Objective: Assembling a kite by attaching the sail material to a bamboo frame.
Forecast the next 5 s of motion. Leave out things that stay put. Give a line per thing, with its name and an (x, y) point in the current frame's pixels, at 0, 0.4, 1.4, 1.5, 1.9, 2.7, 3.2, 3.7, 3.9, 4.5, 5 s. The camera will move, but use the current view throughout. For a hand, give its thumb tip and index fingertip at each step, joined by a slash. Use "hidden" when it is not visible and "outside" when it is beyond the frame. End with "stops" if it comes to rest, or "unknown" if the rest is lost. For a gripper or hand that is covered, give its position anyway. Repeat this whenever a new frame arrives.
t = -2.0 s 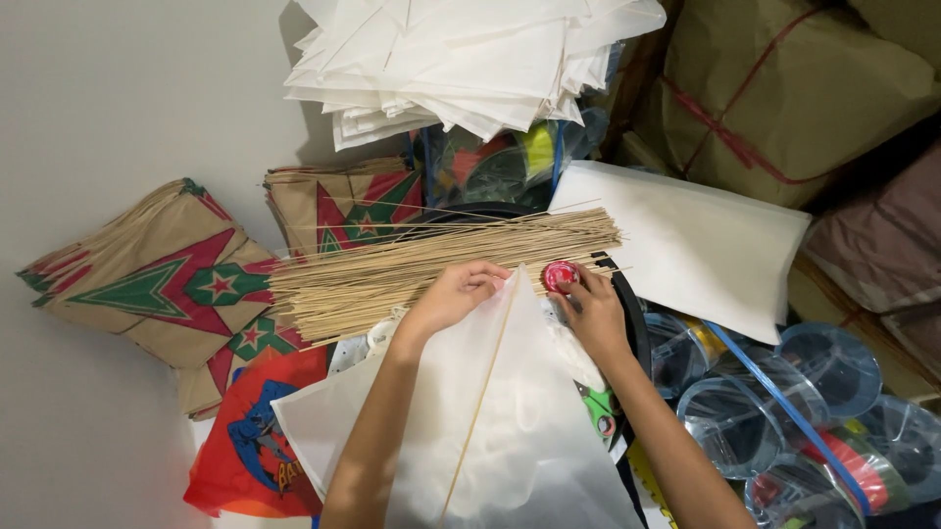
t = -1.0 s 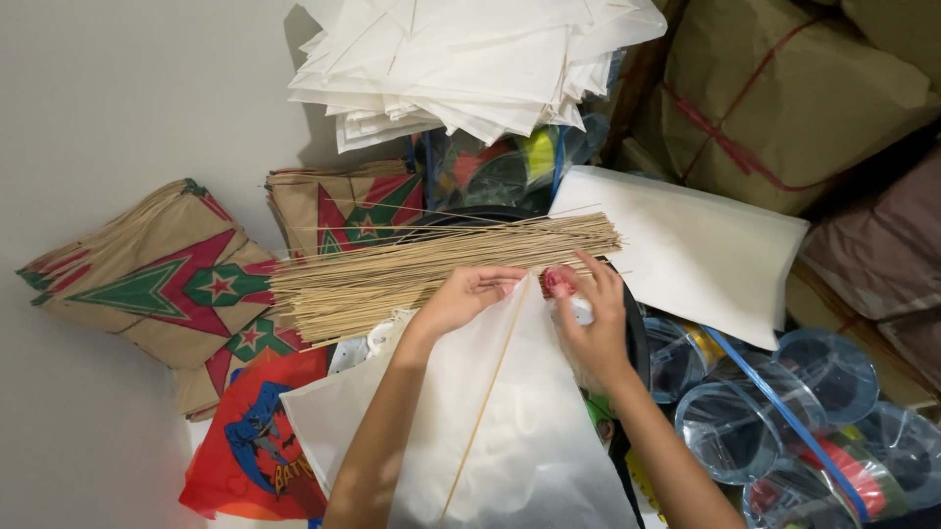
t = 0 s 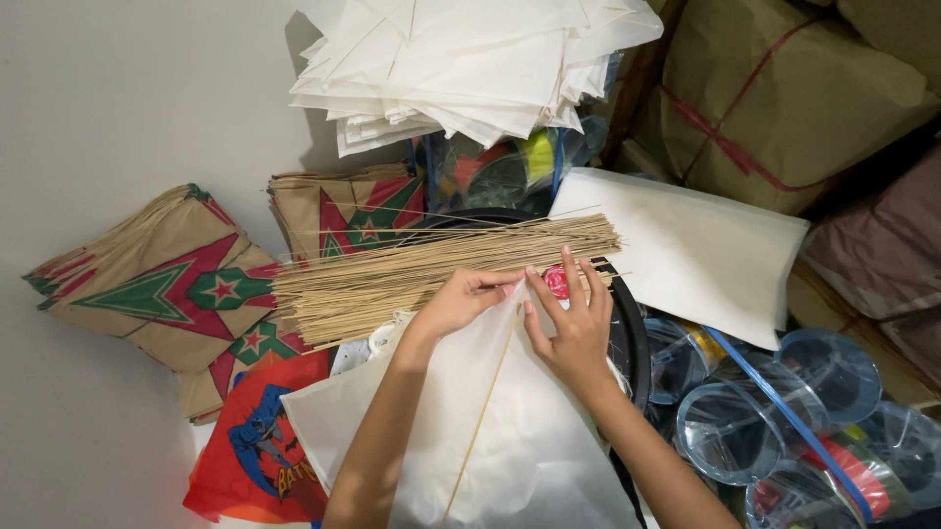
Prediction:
white translucent kite with bamboo frame: (475, 429) (476, 429) (479, 429) (480, 428) (480, 429) (481, 428) (478, 430) (479, 429) (482, 426) (477, 416) (504, 383)
left hand: (514, 291)/(525, 269) (513, 289)/(524, 266) (511, 290)/(534, 258) (513, 291)/(533, 258) (507, 289)/(524, 263) (537, 283)/(540, 277) (531, 290)/(534, 279) (534, 284)/(541, 277) (529, 281)/(536, 273) (497, 253)/(509, 241) (382, 225)/(388, 219)
right hand: (528, 302)/(525, 274) (533, 297)/(527, 265) (538, 276)/(549, 248) (539, 274)/(549, 245) (541, 273)/(551, 243) (549, 268)/(557, 243) (541, 275)/(555, 243) (551, 265)/(556, 235) (565, 262)/(567, 237) (561, 313)/(558, 283) (664, 271)/(660, 259)

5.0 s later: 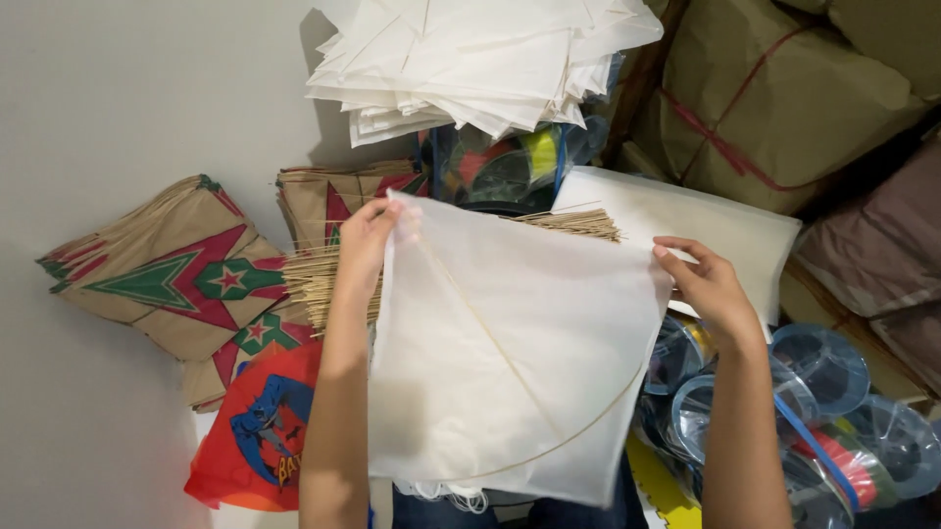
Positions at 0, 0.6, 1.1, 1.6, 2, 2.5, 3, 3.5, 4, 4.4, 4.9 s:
white translucent kite with bamboo frame: (509, 357) (596, 358) (581, 378) (579, 392) (588, 404) (588, 416) (592, 415) (584, 405) (587, 399) (598, 389) (613, 384)
left hand: (396, 205)/(402, 200) (433, 352)/(425, 312) (469, 379)/(486, 381) (486, 374)/(496, 371) (499, 342)/(506, 343) (532, 294)/(535, 286) (529, 288)/(533, 280) (519, 334)/(522, 324) (502, 338)/(509, 333) (499, 371)/(500, 361) (476, 388)/(477, 379)
right hand: (662, 253)/(659, 243) (631, 205)/(637, 182) (593, 218)/(591, 201) (586, 232)/(583, 215) (580, 253)/(576, 224) (575, 270)/(567, 239) (572, 270)/(565, 237) (587, 256)/(582, 222) (597, 247)/(595, 214) (614, 236)/(613, 208) (635, 239)/(635, 225)

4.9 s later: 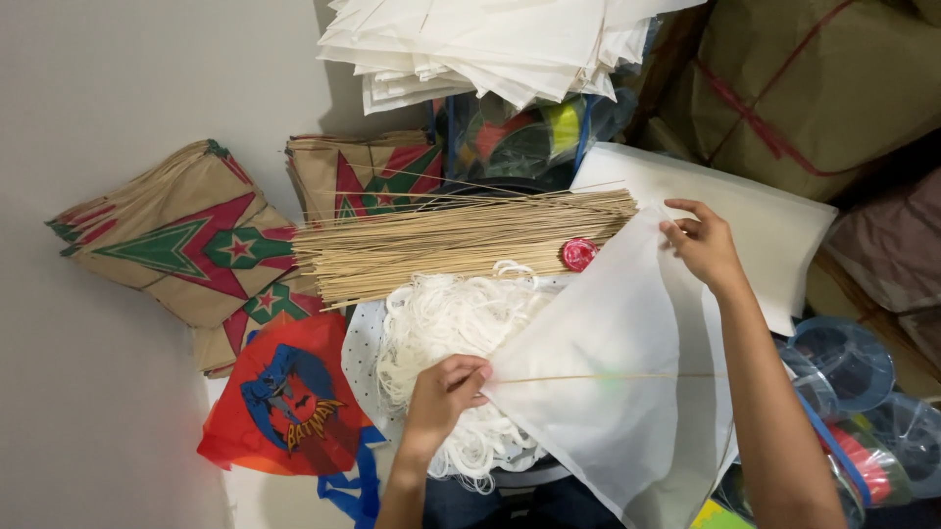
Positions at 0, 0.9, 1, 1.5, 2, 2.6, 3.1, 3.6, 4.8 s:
white translucent kite with bamboo frame: (632, 375) (622, 372) (620, 368) (618, 364) (617, 363) (615, 360) (614, 360) (613, 360) (615, 374)
small round red glue tub: (578, 254) (575, 250) (565, 246) (540, 245) (533, 244) stops
left hand: (490, 373)/(491, 363) (486, 347)/(484, 339) (480, 341)/(478, 334) (479, 338)/(477, 330) (479, 337)/(477, 329) (478, 338)/(476, 330) (478, 342)/(476, 324) (474, 339)/(477, 318) (478, 350)/(474, 323)
right hand: (664, 223)/(665, 207) (565, 263)/(579, 218) (557, 262)/(566, 216) (534, 268)/(555, 238) (528, 268)/(534, 237) (523, 265)/(537, 234) (521, 265)/(532, 234) (518, 268)/(529, 235) (508, 328)/(500, 310)

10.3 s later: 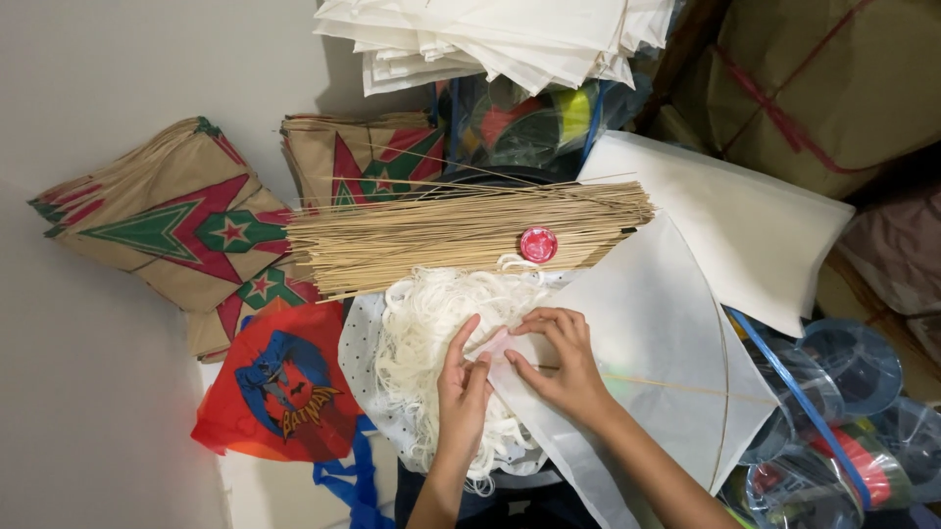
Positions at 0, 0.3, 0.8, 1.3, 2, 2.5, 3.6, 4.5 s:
left hand: (486, 354)/(475, 317) (484, 355)/(478, 317) (493, 357)/(488, 319) (479, 355)/(464, 314) (485, 357)/(468, 316) (481, 359)/(467, 315) (473, 361)/(465, 318) (495, 344)/(500, 347)
right hand: (508, 356)/(513, 332) (508, 359)/(512, 337) (510, 358)/(524, 331) (513, 369)/(510, 333) (507, 368)/(509, 329) (513, 327)/(510, 315) (522, 338)/(513, 320) (514, 349)/(504, 328)

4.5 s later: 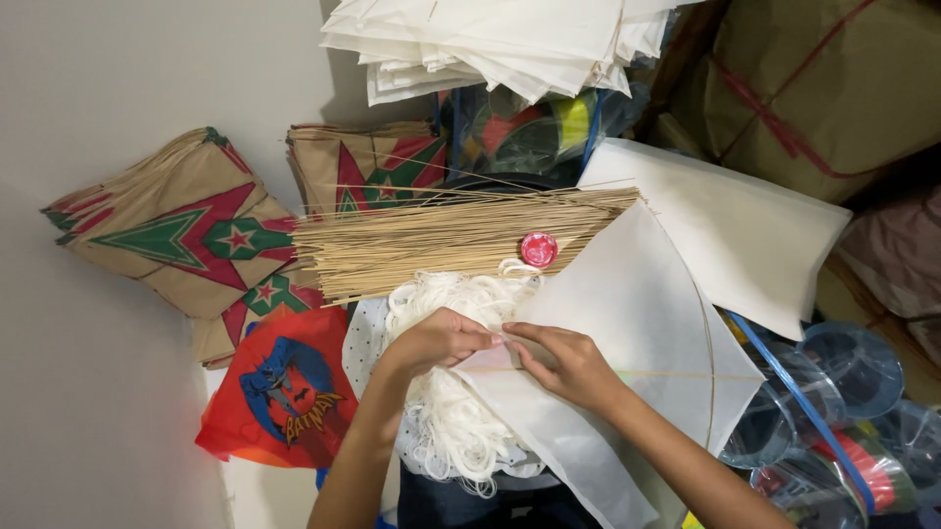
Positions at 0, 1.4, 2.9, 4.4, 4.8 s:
white translucent kite with bamboo frame: (617, 373) (619, 370) (562, 360) (543, 407) (544, 409)
left hand: (497, 344)/(502, 347) (471, 348)/(470, 362) (422, 235)/(430, 234) (432, 268)/(449, 290) (484, 279)/(476, 252)
right hand: (516, 348)/(505, 328) (513, 349)/(508, 328) (545, 305)/(542, 284) (538, 298)/(528, 276) (537, 294)/(529, 270)

